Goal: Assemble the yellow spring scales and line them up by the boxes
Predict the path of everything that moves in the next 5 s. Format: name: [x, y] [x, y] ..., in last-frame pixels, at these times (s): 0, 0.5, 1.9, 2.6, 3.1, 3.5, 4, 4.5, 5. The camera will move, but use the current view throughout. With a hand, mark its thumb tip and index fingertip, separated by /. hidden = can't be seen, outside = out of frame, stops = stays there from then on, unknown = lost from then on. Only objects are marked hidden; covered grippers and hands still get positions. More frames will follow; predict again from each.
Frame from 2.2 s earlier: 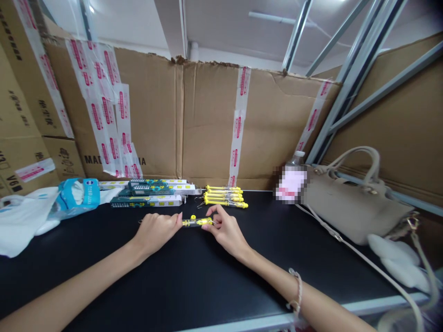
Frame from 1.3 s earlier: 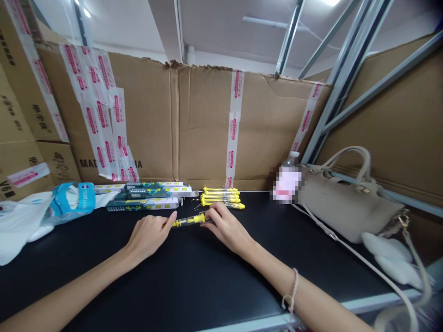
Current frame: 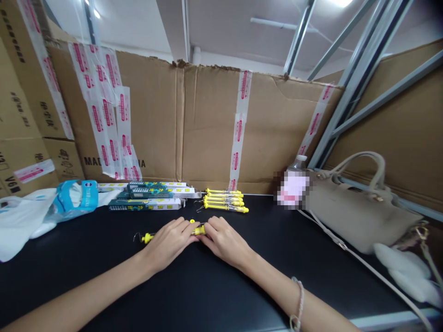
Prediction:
clear spring scale tube: [173, 234] [178, 236] [170, 238] [167, 240] stops
yellow rod with spring: [152, 237] [156, 241] [140, 248] [150, 245] stops
metal hook: [136, 237] [138, 245] [125, 254] [127, 261] [132, 257] [129, 259] stops
short yellow end cap: [147, 238] [150, 242] [148, 245] [142, 246] [144, 245] [143, 246] stops
left hand: [198, 236]/[200, 226] [192, 234]/[200, 229] [192, 235]/[192, 234] [188, 235]/[190, 230] [192, 237]/[190, 235] [191, 237]/[189, 240] [194, 239]/[190, 240] [192, 239]/[188, 238] [189, 239]/[189, 239]
right hand: [199, 235]/[206, 239] [201, 232]/[214, 240] [201, 231]/[210, 236] [202, 238]/[193, 220] [202, 240]/[202, 225] [202, 240]/[206, 232] [200, 240]/[205, 234] [200, 235]/[207, 240] [202, 242]/[215, 246]

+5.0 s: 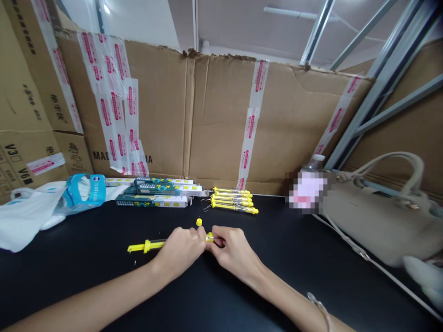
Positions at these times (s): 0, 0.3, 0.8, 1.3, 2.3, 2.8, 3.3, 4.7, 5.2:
tall yellow end cap: [210, 237] [211, 239] [212, 240] [203, 235] [201, 235] [201, 235] [203, 236] [220, 218] [212, 222]
U-shaped wire handle: hidden [217, 241] [219, 241] [223, 218] [225, 229] [223, 230] [221, 231] [225, 230] [225, 230]
right hand: [209, 243]/[224, 248] [206, 245]/[230, 249] [204, 243]/[234, 246] [217, 222]/[233, 227] [228, 225]/[226, 222] [222, 227]/[222, 218] [221, 222]/[243, 236] [219, 222]/[220, 215] [214, 228]/[211, 216]

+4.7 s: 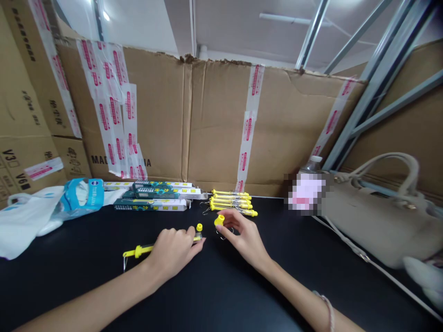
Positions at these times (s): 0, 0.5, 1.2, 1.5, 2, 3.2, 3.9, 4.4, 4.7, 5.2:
clear spring scale tube: [170, 245] [170, 244] [174, 232] [173, 233] [175, 231] [211, 228] [216, 232] [224, 214] [236, 199] [221, 196]
yellow rod with spring: [146, 249] [147, 250] [154, 235] [153, 236] [155, 236] [199, 224] [197, 230] [189, 217] [183, 206] [177, 198]
small yellow nut: [199, 227] [199, 227] [203, 232] [204, 234] [206, 237] stops
tall yellow end cap: [219, 221] [211, 225] [206, 222] [204, 218] stops
metal hook: [125, 264] [126, 264] [134, 252] [135, 251] [136, 252] hidden hidden hidden hidden hidden
short yellow end cap: [138, 251] [140, 251] [146, 237] [145, 237] [148, 238] [184, 221] hidden hidden hidden hidden
left hand: [200, 238]/[188, 241] [201, 238]/[189, 240] [193, 233]/[192, 231] [191, 232]/[193, 229] [187, 230]/[196, 215] [193, 219]/[192, 218] [187, 213]/[179, 235] [184, 205]/[179, 224] [179, 198]/[174, 217] [175, 195]/[175, 210]
right hand: [217, 225]/[218, 218] [213, 231]/[209, 219] [213, 229]/[208, 229] [209, 232]/[199, 224] [207, 242]/[204, 232] [219, 217]/[217, 236] [227, 221]/[228, 242] [240, 208]/[241, 209] [256, 192]/[252, 192] [223, 194]/[226, 187]

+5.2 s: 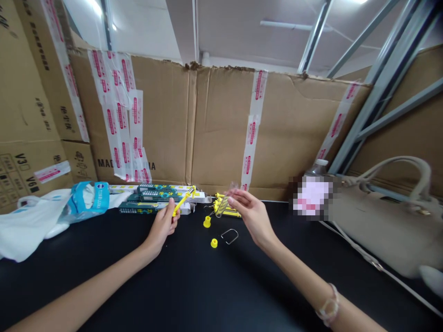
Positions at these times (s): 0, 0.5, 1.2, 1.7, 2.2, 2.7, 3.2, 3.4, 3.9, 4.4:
clear spring scale tube: [226, 200] [197, 201] [216, 201] [217, 203] [221, 199] [217, 201] stops
yellow rod with spring: [182, 202] [179, 200] [182, 201] [189, 204] [189, 204] [192, 206] [194, 205] [194, 205] [204, 217] [223, 222]
left hand: [180, 198]/[179, 214] [176, 197]/[178, 213] [181, 203]/[179, 213] [185, 208]/[184, 217] [186, 207]/[185, 217] [188, 208]/[187, 219] [189, 208]/[187, 220] [189, 208]/[187, 220] [196, 217]/[194, 231] [205, 228]/[207, 222]
right hand: [228, 198]/[232, 191] [197, 195]/[200, 189] [214, 200]/[214, 194] [214, 203]/[216, 197] [219, 201]/[219, 194] [214, 218]/[212, 205] [210, 221]/[211, 201] [215, 219]/[216, 197] [216, 220]/[213, 208] [237, 221]/[236, 219]

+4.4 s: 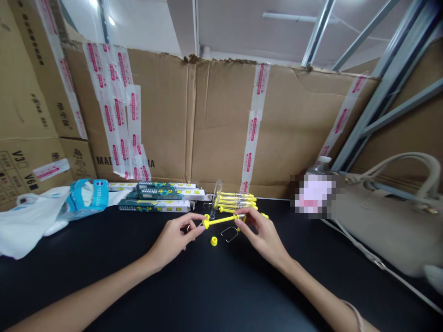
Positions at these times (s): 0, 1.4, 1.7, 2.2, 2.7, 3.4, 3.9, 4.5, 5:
yellow rod with spring: [223, 220] [219, 228] [223, 226] [214, 229] [216, 242] [215, 241] [231, 246] [232, 254] [225, 254]
metal hook: [196, 228] [200, 237] [205, 232] [204, 242] [204, 253] [204, 254] [204, 255] [208, 267] [214, 274]
short yellow end cap: [206, 224] [207, 224] [212, 227] [206, 228] [211, 242] [208, 240] [208, 247] [210, 259] [213, 264]
left hand: [204, 227]/[206, 220] [207, 233]/[208, 220] [210, 239]/[209, 226] [206, 228]/[207, 227] [211, 240]/[212, 237] [209, 234]/[211, 236] [212, 240]/[207, 242] [216, 254]/[202, 252] [220, 261]/[203, 257]
right hand: [237, 219]/[236, 217] [226, 228]/[220, 232] [228, 226]/[225, 227] [230, 242]/[209, 226] [200, 260]/[214, 242] [203, 250]/[213, 243] [197, 268]/[214, 253] [198, 268]/[218, 262] [203, 277]/[218, 268]

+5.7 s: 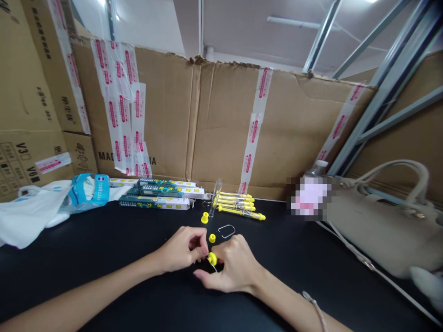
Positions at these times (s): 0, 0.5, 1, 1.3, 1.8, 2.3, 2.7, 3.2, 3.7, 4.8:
yellow rod with spring: hidden hidden hidden hidden [275, 238] [277, 238] [255, 232] [227, 225] [242, 235] [219, 224]
U-shaped wire handle: [226, 231] [226, 231] [226, 231] [228, 230] [242, 249] [242, 249] [242, 249] [242, 249] [242, 249] hidden
metal hook: [213, 267] [209, 250] [212, 243] [226, 239] [245, 233] [260, 244] hidden hidden hidden hidden
short yellow end cap: [213, 259] [218, 254] [227, 243] [243, 226] [257, 223] [257, 222] [223, 235] [201, 226] [195, 226] hidden
left hand: [217, 255]/[203, 254] [215, 245]/[200, 244] [216, 240]/[209, 243] [214, 245]/[221, 237] [214, 255]/[223, 245] [210, 251]/[222, 244] [216, 250]/[215, 234] [205, 227]/[209, 227] [197, 226]/[198, 226] [208, 228]/[207, 231]
right hand: [197, 270]/[221, 269] [202, 253]/[224, 265] [219, 241]/[217, 242] [234, 227]/[230, 228] [249, 237]/[253, 241] [247, 235]/[258, 237] [222, 241]/[223, 243] [223, 230]/[222, 227] [241, 221]/[237, 220] [230, 231]/[215, 215]

